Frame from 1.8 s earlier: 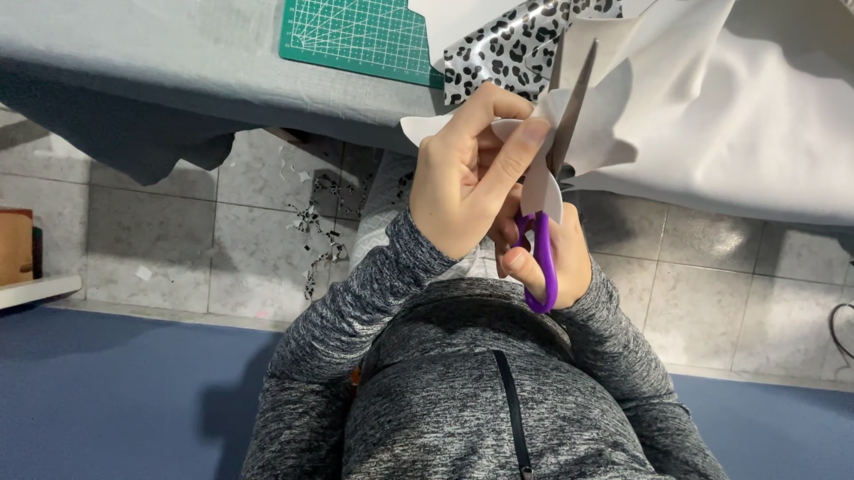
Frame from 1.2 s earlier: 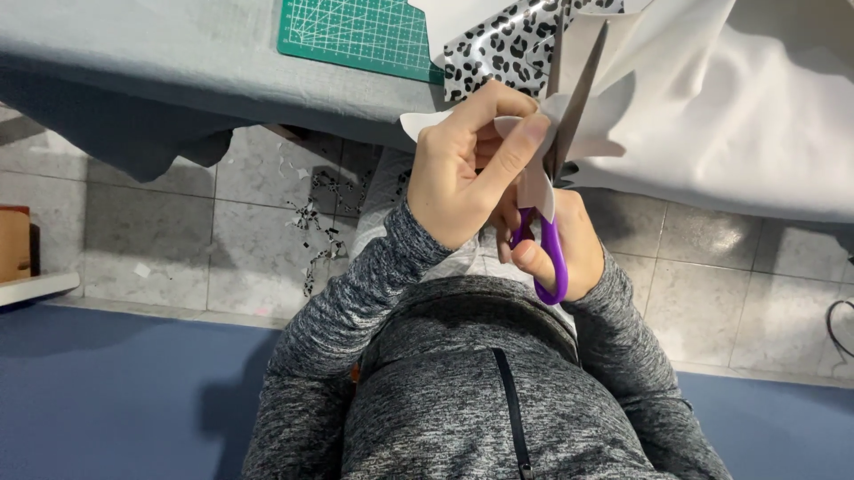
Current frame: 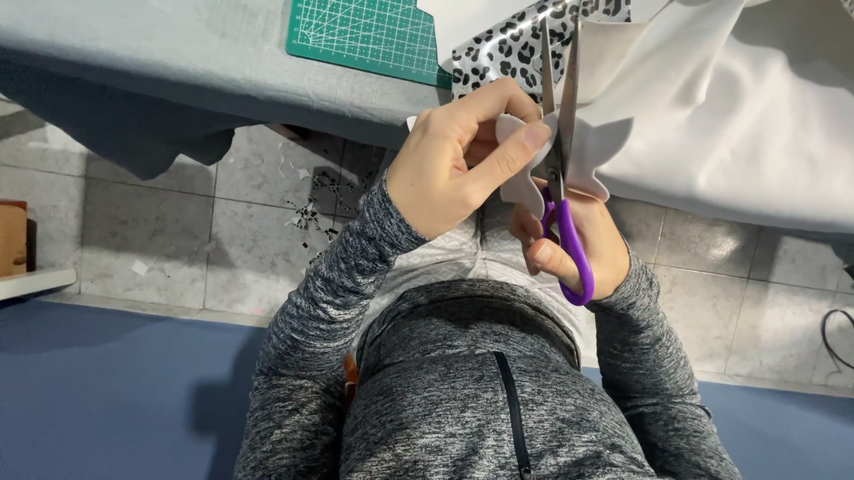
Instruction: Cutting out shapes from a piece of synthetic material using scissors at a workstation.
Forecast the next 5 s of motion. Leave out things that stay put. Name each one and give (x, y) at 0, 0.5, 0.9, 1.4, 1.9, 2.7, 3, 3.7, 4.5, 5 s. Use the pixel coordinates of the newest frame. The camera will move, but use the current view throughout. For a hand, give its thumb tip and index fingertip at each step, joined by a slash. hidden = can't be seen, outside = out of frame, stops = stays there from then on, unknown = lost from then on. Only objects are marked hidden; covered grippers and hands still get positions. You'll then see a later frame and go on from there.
purple-handled scissors: (558, 181) (562, 182) (712, 165) (704, 126) (684, 126) (634, 143) (612, 168) (513, 227) (521, 232) (526, 230)
small white bow-shaped cutout: (523, 160) (530, 178) (531, 143) outside hidden hidden hidden hidden hidden hidden
small white synthetic piece: (595, 152) (591, 151) (561, 115) (576, 95) (553, 112) (511, 163) (514, 148) (497, 126) (506, 131) (517, 140)
left hand: (542, 136)/(532, 141) (537, 158)/(540, 155) (519, 140)/(525, 126) outside outside (495, 191)/(496, 184) (498, 185)/(495, 166) (496, 173)/(484, 124) (502, 179)/(489, 115) (504, 193)/(488, 88)
right hand: (536, 256)/(540, 237) (550, 247)/(527, 231) (602, 198)/(622, 189) (596, 137)/(636, 155) (586, 146)/(625, 162) (551, 164)/(587, 165) (526, 203)/(568, 202) (483, 293)/(485, 257) (490, 294)/(499, 268) (500, 299)/(503, 261)

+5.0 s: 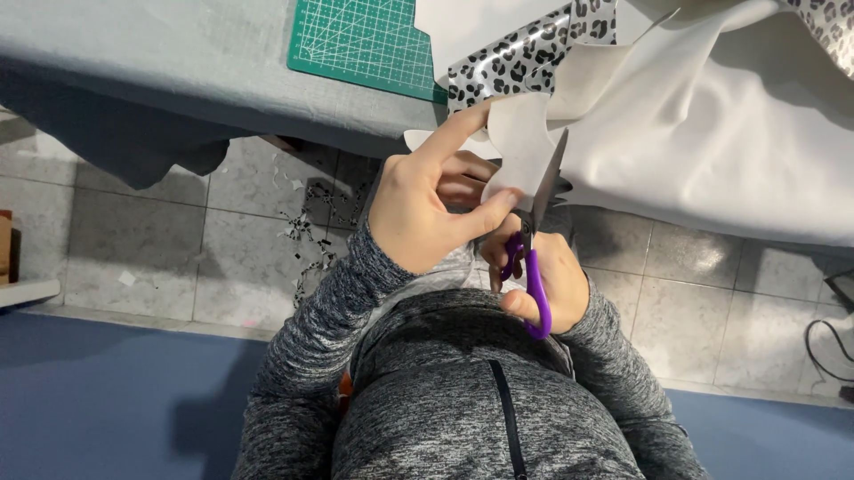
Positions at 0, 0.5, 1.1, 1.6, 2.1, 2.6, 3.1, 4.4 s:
small white synthetic piece: (523, 147) (528, 150) (536, 155) (537, 161) (538, 169) (537, 173) (538, 175) (540, 180)
left hand: (509, 198)/(495, 96) (511, 198)/(506, 89) (511, 200)/(509, 98) (515, 202)/(533, 88) (518, 200)/(537, 96) (518, 208)/(545, 99) (517, 209)/(530, 100) (525, 198)/(515, 197)
right hand: (505, 302)/(506, 265) (513, 304)/(521, 279) (514, 307)/(522, 279) (516, 310)/(533, 283) (521, 317)/(540, 286) (524, 312)/(541, 281) (519, 307)/(541, 281) (503, 290)/(515, 270)

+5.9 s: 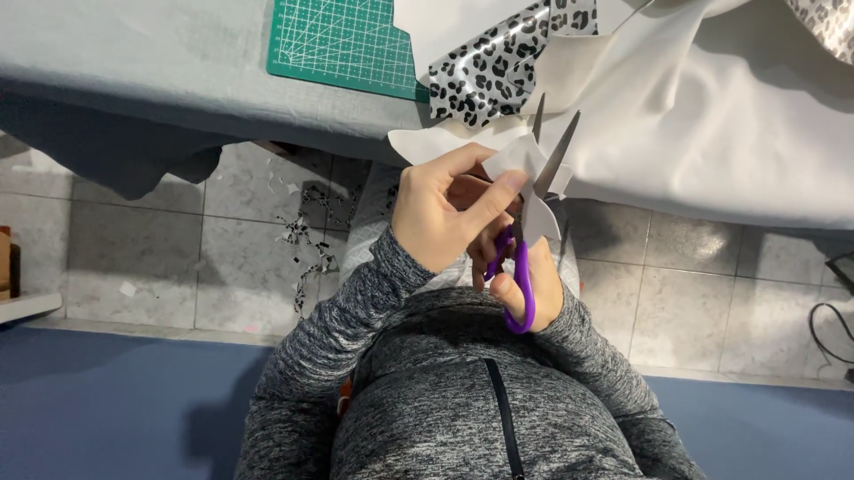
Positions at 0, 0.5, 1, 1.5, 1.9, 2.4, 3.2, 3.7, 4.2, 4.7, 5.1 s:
purple-handled scissors: (528, 224) (529, 222) (534, 221) (531, 223) (535, 222) (539, 231) (568, 228) (598, 170) (543, 231) (530, 235) (534, 240)
small white synthetic piece: (528, 181) (525, 182) (525, 192) (517, 195) (517, 205) (509, 205) (495, 209) (510, 190) (480, 178) (489, 183) (488, 187)
left hand: (517, 180)/(514, 173) (513, 180)/(515, 168) (518, 187)/(515, 179) (516, 184)/(513, 171) (519, 190)/(516, 179) (514, 193)/(513, 190) (504, 206)/(503, 202) (504, 201)/(498, 192) (490, 181)/(481, 181) (498, 188)/(489, 179) (501, 192)/(489, 183)
right hand: (498, 286)/(485, 247) (503, 285)/(505, 269) (511, 287)/(504, 261) (498, 294)/(514, 274) (508, 291)/(507, 271) (511, 296)/(531, 281) (528, 291)/(541, 284) (530, 206)/(534, 203) (522, 303)/(527, 267) (509, 315)/(519, 272) (511, 315)/(528, 279)

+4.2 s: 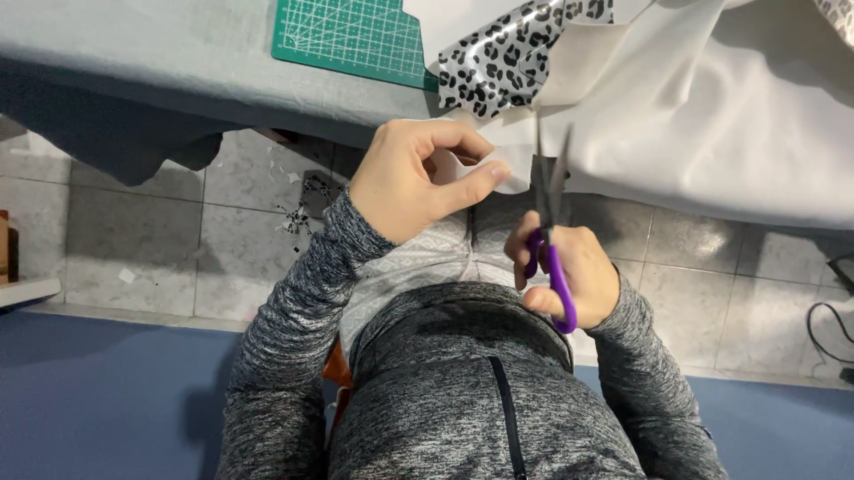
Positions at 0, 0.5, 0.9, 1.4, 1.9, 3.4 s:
small white synthetic piece: (487, 171) (497, 176) (495, 180) (503, 190) (505, 190) (527, 188)
left hand: (497, 174)/(488, 174) (506, 182)/(497, 173) (509, 186)/(497, 176) (512, 195)/(502, 183) (517, 201)/(512, 189) (527, 182)/(527, 182)
right hand: (528, 299)/(531, 263) (513, 311)/(523, 268) (516, 311)/(533, 275) (524, 318)/(545, 279) (528, 315)/(550, 277) (506, 286)/(515, 260)

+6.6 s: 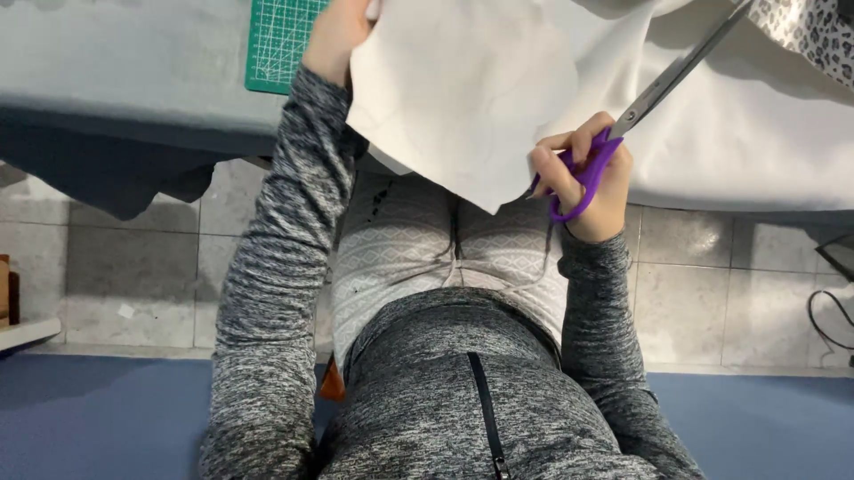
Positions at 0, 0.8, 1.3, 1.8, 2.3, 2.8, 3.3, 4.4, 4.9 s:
purple-handled scissors: (622, 125) (546, 189) (533, 118) (657, 121) (639, 122) (601, 189) (505, 262) (495, 227) (495, 224)
large white sheet with traced outlines: (464, 93) (428, 139) (429, 152) (495, 78) (496, 88) (495, 103) (499, 111) stops
left hand: outside (430, 232)/(430, 207) (417, 231)/(432, 159) (419, 41)/(448, 24) (466, 178)/(460, 137) (464, 179)/(462, 145) (469, 190)/(463, 153) (473, 190)/(461, 146) (476, 193)/(462, 155)
right hand: (542, 151)/(578, 149) (499, 223)/(527, 217) (513, 170)/(519, 172) (569, 121)/(604, 136) (556, 134)/(592, 146) (543, 224)/(559, 212) (495, 314)/(502, 290) (474, 284)/(497, 264) (475, 282)/(491, 256)

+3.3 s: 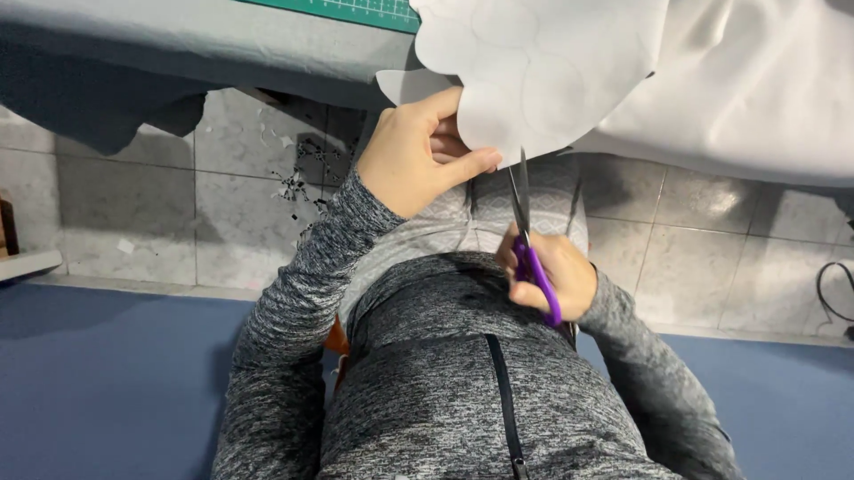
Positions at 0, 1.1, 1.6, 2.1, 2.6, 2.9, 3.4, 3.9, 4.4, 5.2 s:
purple-handled scissors: (526, 240) (519, 202) (520, 198) (523, 198) (524, 193) (524, 194) (527, 195) (530, 191) stops
left hand: (496, 158)/(491, 113) (501, 159)/(490, 105) (504, 162)/(490, 115) (507, 153)/(496, 123) (513, 153)/(513, 147) (512, 153)/(512, 149) (510, 150)/(510, 146) (514, 144)/(488, 103) (511, 148)/(485, 107) (512, 156)/(492, 134)
right hand: (512, 298)/(518, 270) (493, 264)/(516, 242) (495, 262)/(511, 233) (495, 262)/(514, 238) (502, 257)/(497, 236) (503, 255)/(496, 235) (505, 250)/(511, 241) (508, 246)/(513, 234) (517, 250)/(520, 236) (520, 258)/(525, 237)

